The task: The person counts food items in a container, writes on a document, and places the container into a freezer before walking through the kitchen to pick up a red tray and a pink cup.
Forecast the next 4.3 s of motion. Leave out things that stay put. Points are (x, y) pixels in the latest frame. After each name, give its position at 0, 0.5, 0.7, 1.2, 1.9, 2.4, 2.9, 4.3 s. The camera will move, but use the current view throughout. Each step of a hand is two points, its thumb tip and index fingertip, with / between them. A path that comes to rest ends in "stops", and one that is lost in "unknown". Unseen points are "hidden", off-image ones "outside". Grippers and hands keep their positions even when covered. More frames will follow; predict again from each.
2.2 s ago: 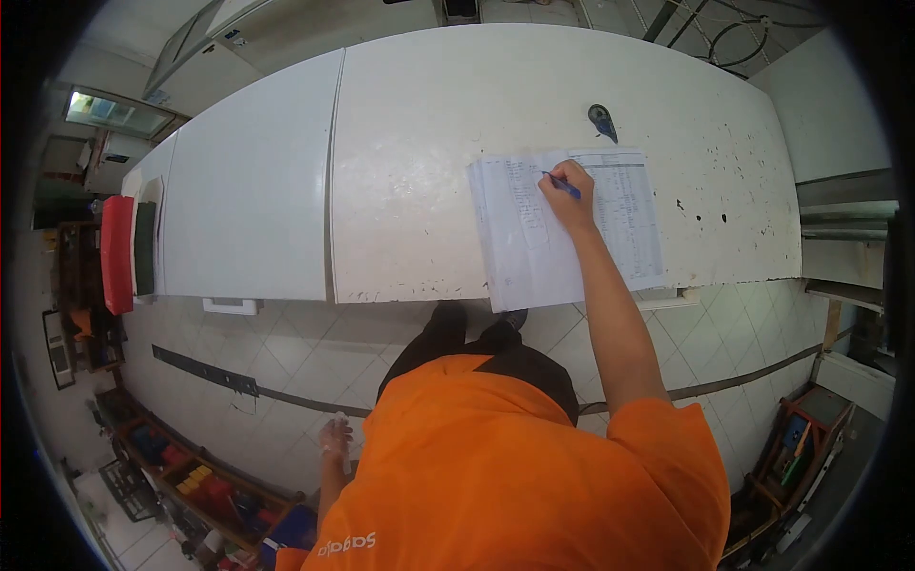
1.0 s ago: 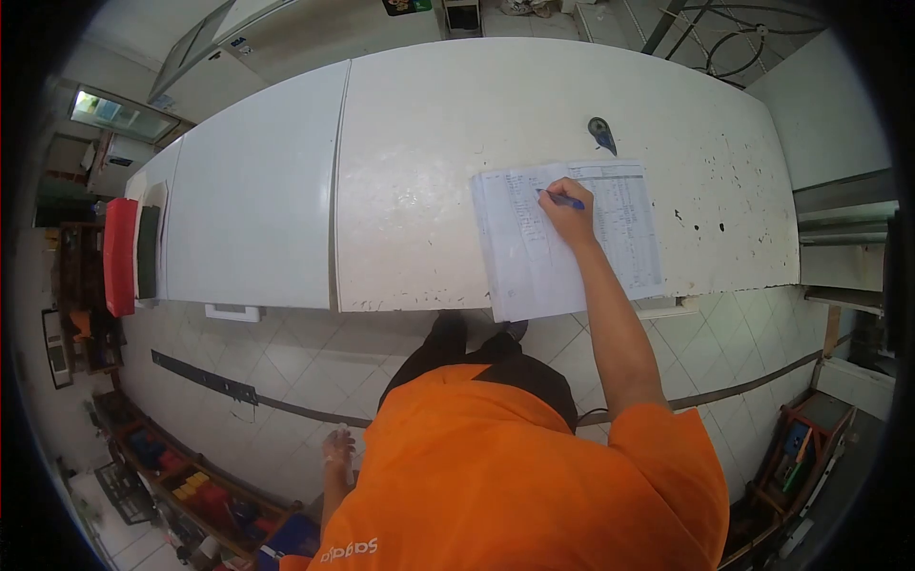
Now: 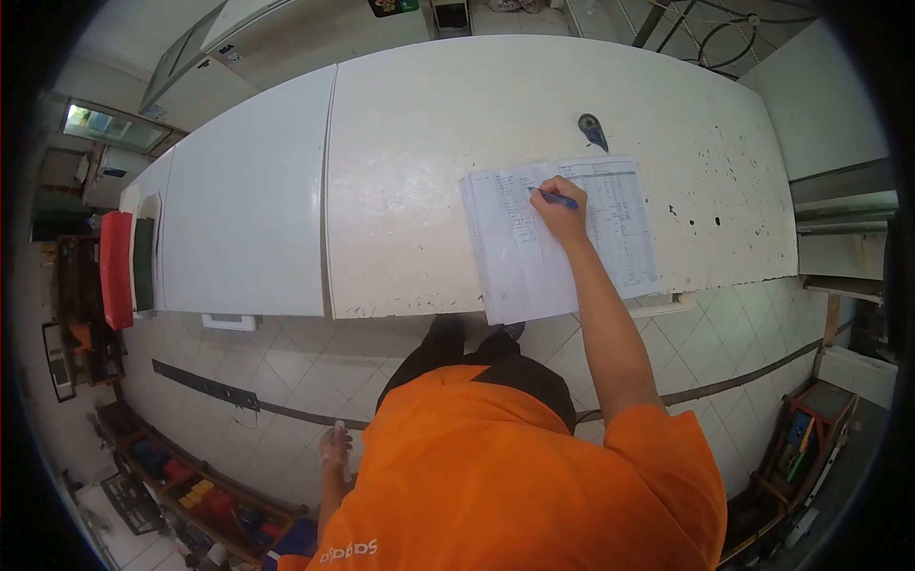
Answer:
left hand: (338, 423)/(346, 430) (337, 422)/(345, 429) (337, 423)/(345, 429) (339, 424)/(347, 431) (340, 422)/(347, 430) (341, 426)/(349, 431) (343, 428)/(350, 433) (315, 386)/(319, 390)

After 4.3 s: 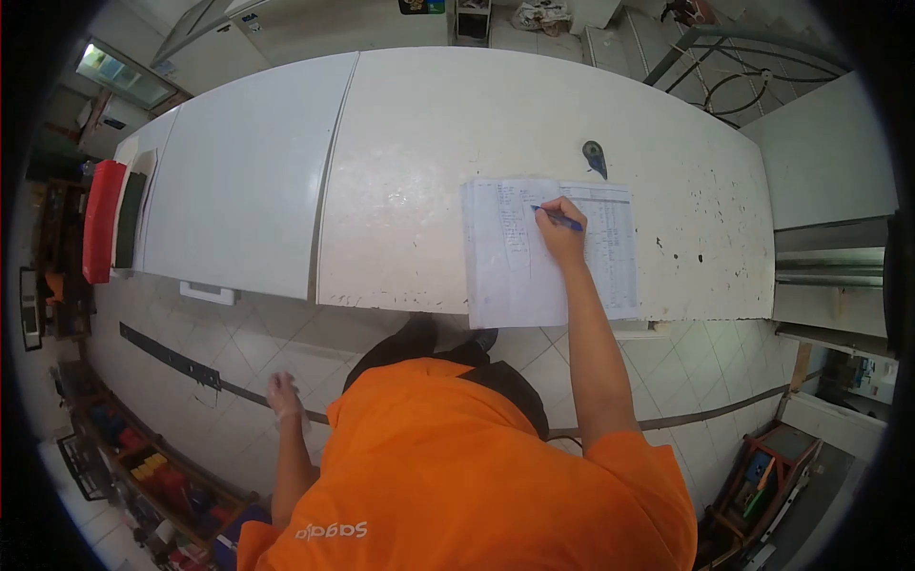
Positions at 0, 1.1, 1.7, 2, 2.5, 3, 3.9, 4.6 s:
left hand: (287, 370)/(290, 375) (360, 253)/(334, 236) stops

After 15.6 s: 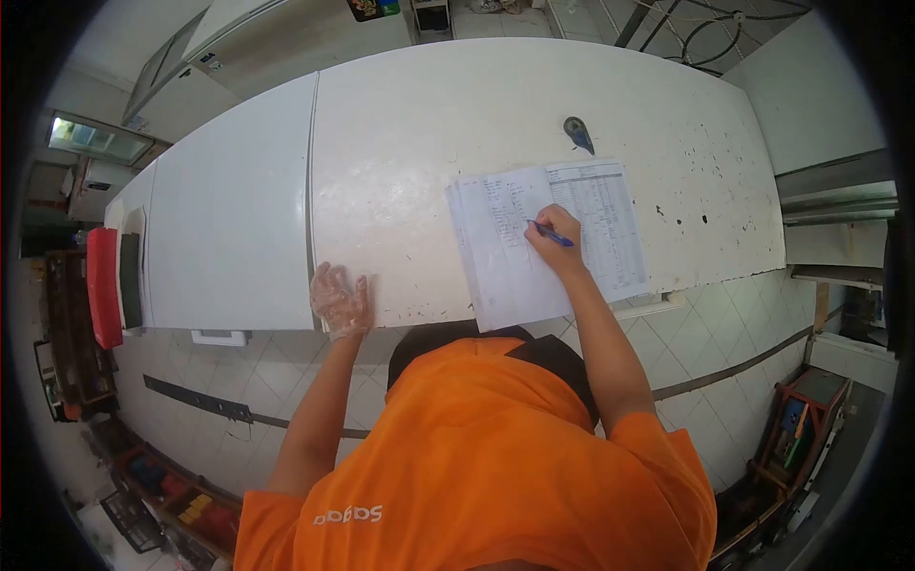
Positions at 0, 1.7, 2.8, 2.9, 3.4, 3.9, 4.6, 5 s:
blue ballpoint pen: (552, 234) (550, 242) (549, 242) (549, 242) (549, 243) (552, 242) (553, 240) (594, 225)

